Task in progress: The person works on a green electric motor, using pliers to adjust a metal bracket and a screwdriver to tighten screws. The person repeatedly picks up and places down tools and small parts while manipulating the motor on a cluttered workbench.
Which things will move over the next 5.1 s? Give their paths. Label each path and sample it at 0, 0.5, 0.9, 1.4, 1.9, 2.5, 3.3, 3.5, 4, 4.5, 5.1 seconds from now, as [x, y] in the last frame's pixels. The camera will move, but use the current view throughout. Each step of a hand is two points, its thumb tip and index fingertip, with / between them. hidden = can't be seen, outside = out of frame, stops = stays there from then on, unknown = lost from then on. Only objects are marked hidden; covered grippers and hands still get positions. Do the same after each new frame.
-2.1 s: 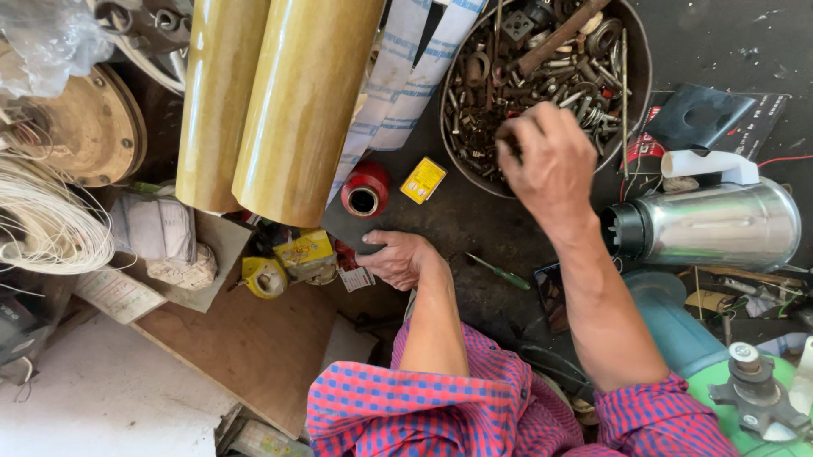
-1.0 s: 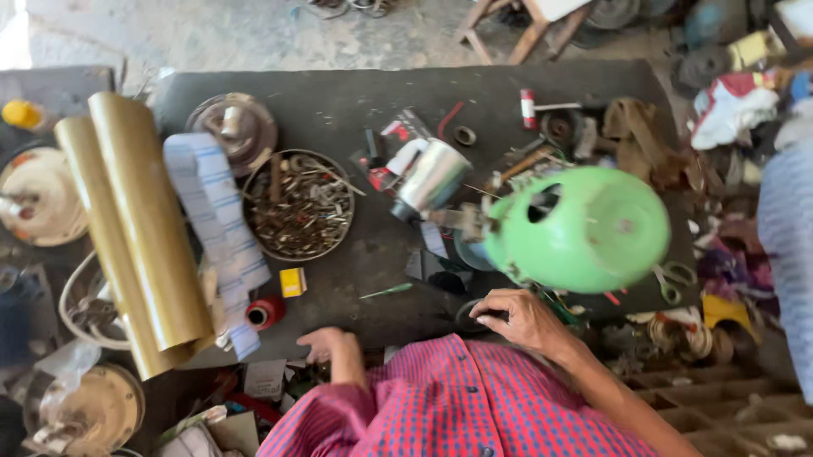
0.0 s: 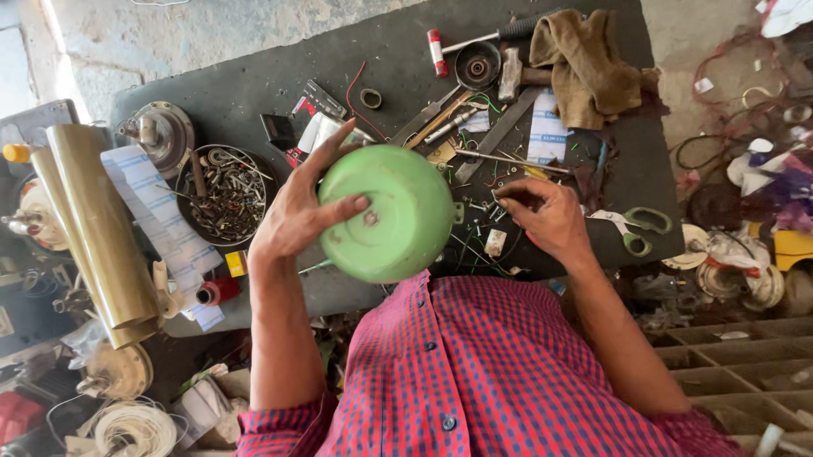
green electric motor: [385, 213] [385, 246] [374, 266] [363, 279] [373, 275] [383, 261] [386, 260] [389, 257] [386, 257] [377, 265] [368, 275]
small metal screw: [495, 196] [442, 176] [429, 181] [401, 197] hidden hidden hidden hidden hidden hidden [403, 202]
left hand: [369, 207]/[350, 122] [368, 239]/[343, 153] [345, 270]/[324, 180] [322, 287]/[306, 200] [326, 285]/[320, 204] [330, 282]/[310, 179] [335, 287]/[316, 186] [340, 284]/[329, 198] [337, 288]/[313, 183] [330, 293]/[311, 188] [328, 294]/[311, 193]
right hand: [505, 204]/[502, 192] [452, 179]/[450, 167] [433, 182]/[426, 167] [406, 202]/[393, 182] [406, 207]/[390, 191] [412, 206]/[397, 190] [418, 207]/[407, 199] [419, 205]/[413, 200] [412, 201]/[417, 198] [400, 208]/[407, 206] [413, 198]/[404, 191]

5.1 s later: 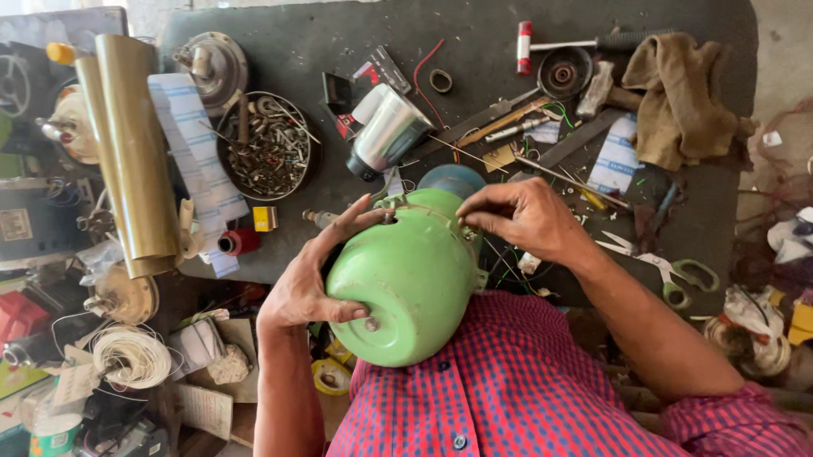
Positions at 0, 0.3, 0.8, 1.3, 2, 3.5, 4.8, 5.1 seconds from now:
green electric motor: [404, 279] [403, 272] [403, 273] [407, 281] [425, 284] [420, 274] [390, 257] [393, 247]
small metal screw: [461, 222] [473, 221] hidden hidden hidden hidden hidden [459, 201]
left hand: [368, 319]/[369, 196] [364, 313]/[366, 191] [369, 313]/[369, 191] [381, 302]/[379, 184] [405, 293]/[385, 180] [401, 293]/[393, 178] [361, 285]/[360, 166] [357, 281]/[359, 162]
right hand: [474, 221]/[465, 211] [485, 225]/[481, 210] [471, 242]/[470, 227] [474, 240]/[477, 210] [501, 215]/[508, 188] [513, 194]/[508, 178] [464, 215]/[460, 194] [472, 214]/[462, 193]

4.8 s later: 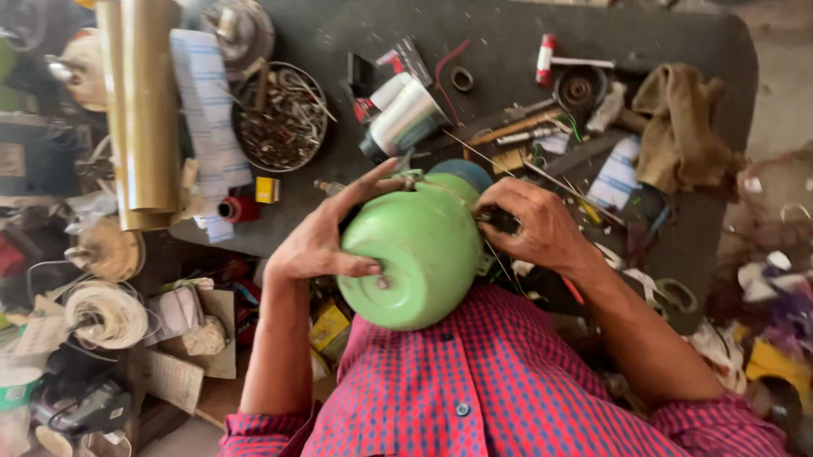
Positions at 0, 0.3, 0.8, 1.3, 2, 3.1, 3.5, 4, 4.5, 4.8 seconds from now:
green electric motor: [410, 254] [414, 245] [415, 247] [415, 249] [417, 249] [421, 250] [419, 249] [424, 250] [428, 247] [429, 243]
left hand: [380, 277]/[392, 162] [378, 272]/[390, 158] [380, 272]/[393, 159] [381, 273]/[392, 160] [381, 273]/[394, 159] [385, 274]/[398, 160] [384, 275]/[397, 160] [390, 273]/[403, 159] [395, 267]/[410, 154] [397, 262]/[413, 147]
right hand: [480, 226]/[480, 205] [488, 226]/[483, 204] [483, 227]/[482, 210] [477, 226]/[481, 213] [489, 230]/[483, 209] [483, 228]/[480, 198] [481, 225]/[488, 209] [487, 229]/[496, 214] [486, 225]/[495, 206] [486, 220]/[499, 201]

